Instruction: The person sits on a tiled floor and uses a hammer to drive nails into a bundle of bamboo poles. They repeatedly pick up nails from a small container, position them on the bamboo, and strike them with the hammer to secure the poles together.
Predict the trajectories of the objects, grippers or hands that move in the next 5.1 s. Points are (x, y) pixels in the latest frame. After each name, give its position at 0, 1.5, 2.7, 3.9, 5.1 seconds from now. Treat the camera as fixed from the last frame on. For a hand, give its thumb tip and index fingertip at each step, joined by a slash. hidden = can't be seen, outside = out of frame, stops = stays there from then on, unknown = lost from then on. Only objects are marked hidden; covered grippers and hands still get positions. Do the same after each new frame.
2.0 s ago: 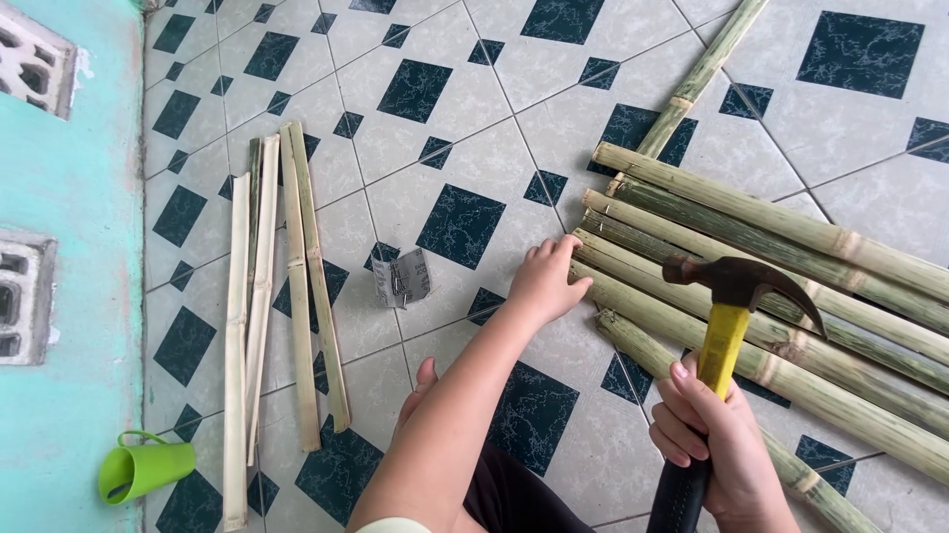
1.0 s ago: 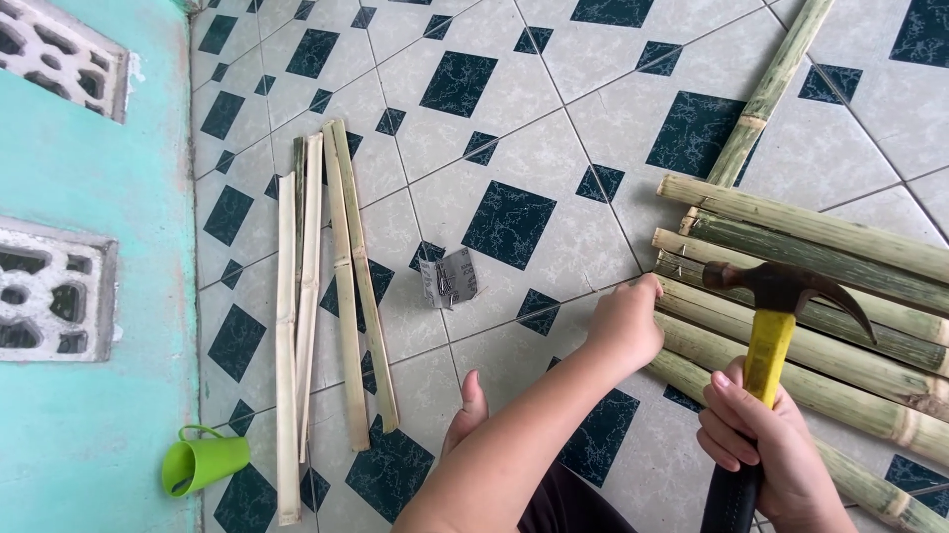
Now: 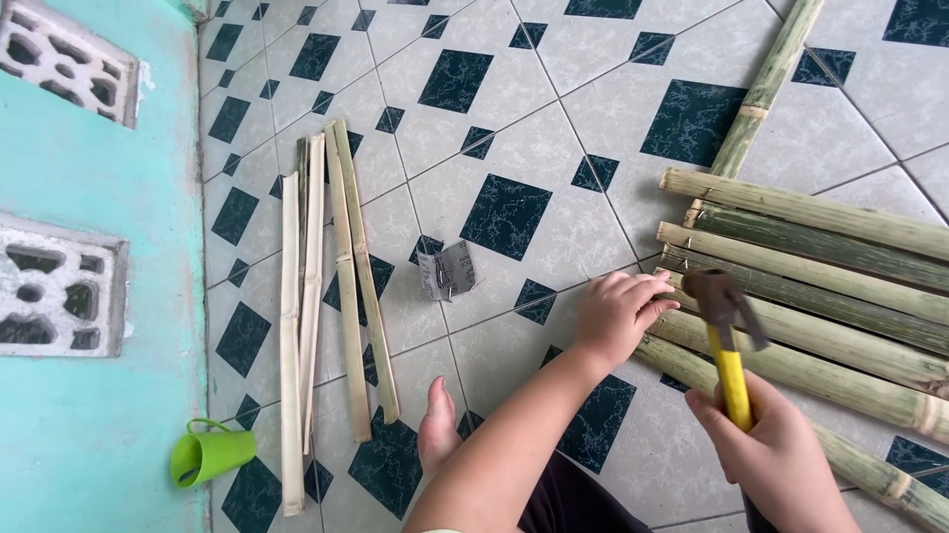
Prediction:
claw hammer with yellow and black handle: (731, 376) (712, 362) (715, 362) (704, 362) (670, 384)
left hand: (674, 307)/(671, 286) (670, 297)/(672, 278) (670, 294)/(662, 264) stops
right hand: (697, 403)/(707, 419) (704, 382)/(718, 406) (714, 381)/(734, 405) (697, 379)/(725, 411) (668, 411)/(709, 421)

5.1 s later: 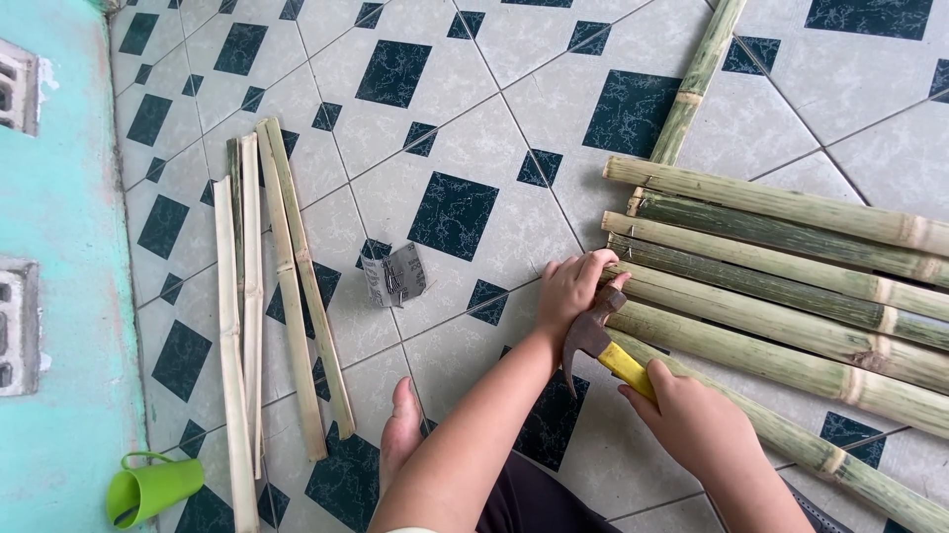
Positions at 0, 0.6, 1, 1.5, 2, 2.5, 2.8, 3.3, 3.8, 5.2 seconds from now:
claw hammer with yellow and black handle: (623, 366) (623, 360) (632, 354) (634, 354) (625, 355) (620, 362) (651, 348) (628, 352) (623, 358) (660, 336)
right hand: (622, 391)/(660, 397) (627, 386)/(664, 393) (633, 380)/(673, 396) (633, 377)/(669, 398) (625, 379)/(662, 400) (622, 389)/(651, 408) (653, 374)/(675, 404) (634, 374)/(654, 396) (624, 381)/(656, 403) (657, 345)/(657, 389)

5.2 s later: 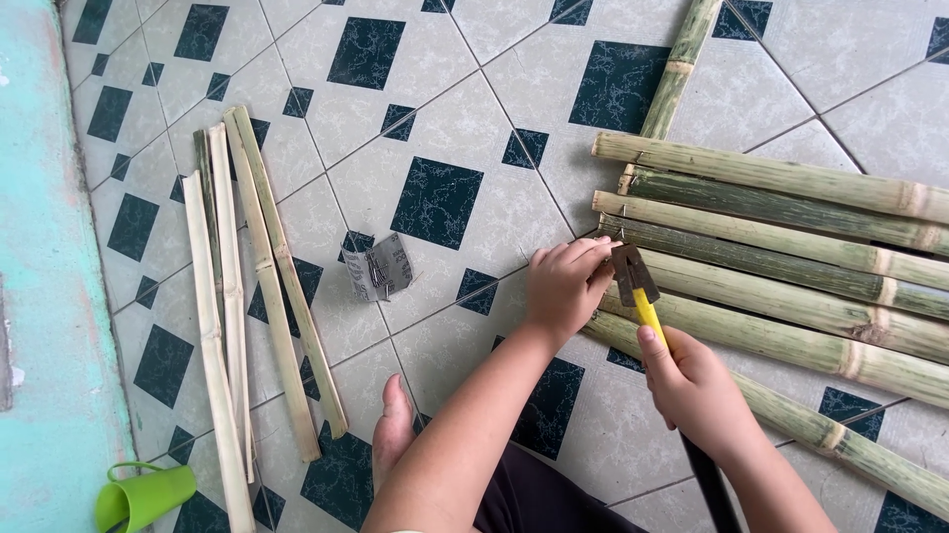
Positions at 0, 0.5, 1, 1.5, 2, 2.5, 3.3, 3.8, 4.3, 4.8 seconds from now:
left hand: (616, 264)/(616, 244) (613, 268)/(621, 246) (608, 259)/(618, 247) (605, 258)/(618, 247) (591, 261)/(619, 244) (607, 258)/(619, 242) (606, 261)/(621, 243) (608, 261)/(621, 242) (600, 257)/(596, 234) (621, 266)/(597, 234)
right hand: (646, 333)/(647, 377) (654, 339)/(662, 381) (644, 343)/(656, 373) (640, 346)/(651, 375) (644, 347)/(657, 378) (655, 342)/(666, 380) (638, 339)/(653, 377) stops

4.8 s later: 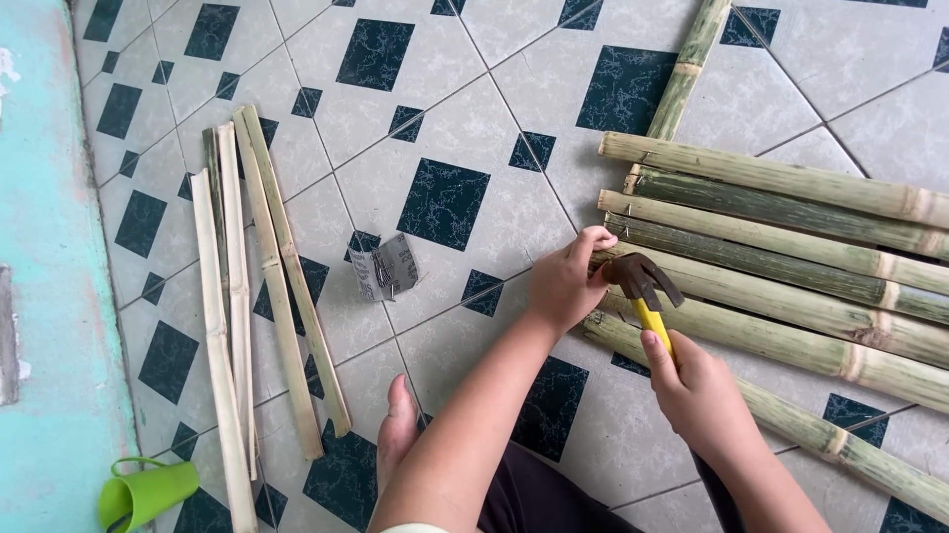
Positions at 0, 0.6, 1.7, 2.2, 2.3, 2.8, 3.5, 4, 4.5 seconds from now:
claw hammer with yellow and black handle: (652, 324) (656, 322) (651, 328) (650, 323) (652, 323) (655, 328) (673, 321) (659, 323) (649, 322)
left hand: (629, 266)/(606, 234) (619, 262)/(610, 237) (619, 258)/(611, 246) (611, 257)/(608, 239) (625, 262)/(607, 241) (609, 257)/(601, 237) (610, 258)/(598, 237) (607, 264)/(601, 239) (613, 259)/(603, 238)
right hand: (646, 337)/(656, 382) (650, 333)/(658, 380) (642, 344)/(654, 385) (643, 340)/(651, 380) (646, 337)/(654, 380) (648, 340)/(657, 380) (669, 340)/(674, 373) (653, 339)/(663, 381) (644, 339)/(659, 381)

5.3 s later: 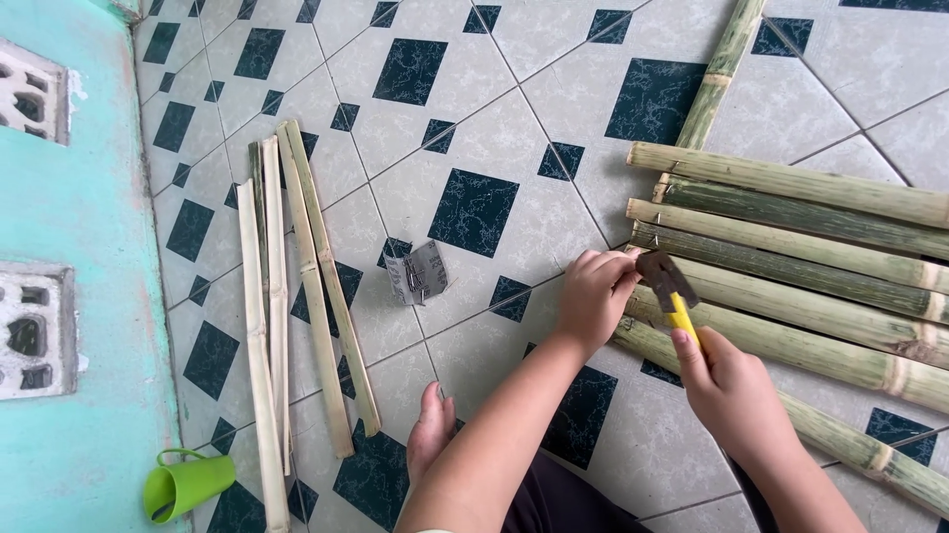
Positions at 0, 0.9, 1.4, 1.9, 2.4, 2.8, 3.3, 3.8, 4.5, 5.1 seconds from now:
claw hammer with yellow and black handle: (682, 320) (694, 333) (695, 333) (692, 332) (694, 328) (694, 330) (789, 329) (754, 329) (762, 332) (743, 332)
left hand: (640, 273)/(640, 266) (642, 272)/(642, 261) (637, 270)/(642, 252) (639, 269)/(640, 252) (638, 270)/(639, 247) (635, 269)/(638, 251) (650, 273)/(637, 253) (648, 267)/(644, 259) stops
right hand: (678, 337)/(690, 378) (691, 348)/(698, 383) (692, 350)/(701, 384) (685, 350)/(701, 386) (687, 345)/(703, 386) (684, 348)/(698, 381) (790, 332)/(770, 381) (754, 340)/(741, 388) (757, 343)/(795, 394) (738, 347)/(787, 387)

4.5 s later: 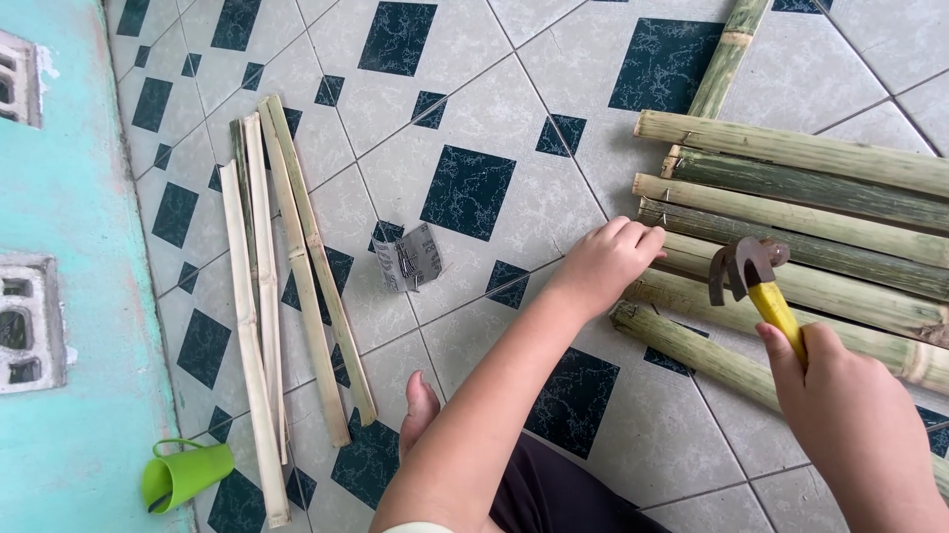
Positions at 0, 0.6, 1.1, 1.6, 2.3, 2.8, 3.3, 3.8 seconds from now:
claw hammer with yellow and black handle: (778, 318) (758, 318) (757, 320) (758, 321) (763, 322) (762, 315) (709, 302) (709, 300)
left hand: (656, 249)/(651, 240) (653, 243)/(657, 237) (651, 243)/(656, 233) (651, 245)/(659, 232) (654, 250)/(634, 216) (610, 235)/(628, 208) (606, 245)/(586, 198) (600, 247)/(570, 205)
right hand: (772, 331)/(812, 384) (752, 335)/(803, 377) (751, 335)/(801, 377) (753, 336)/(800, 375) (758, 338)/(801, 385) (755, 335)/(760, 383) (704, 317)/(712, 346) (704, 336)/(717, 360)

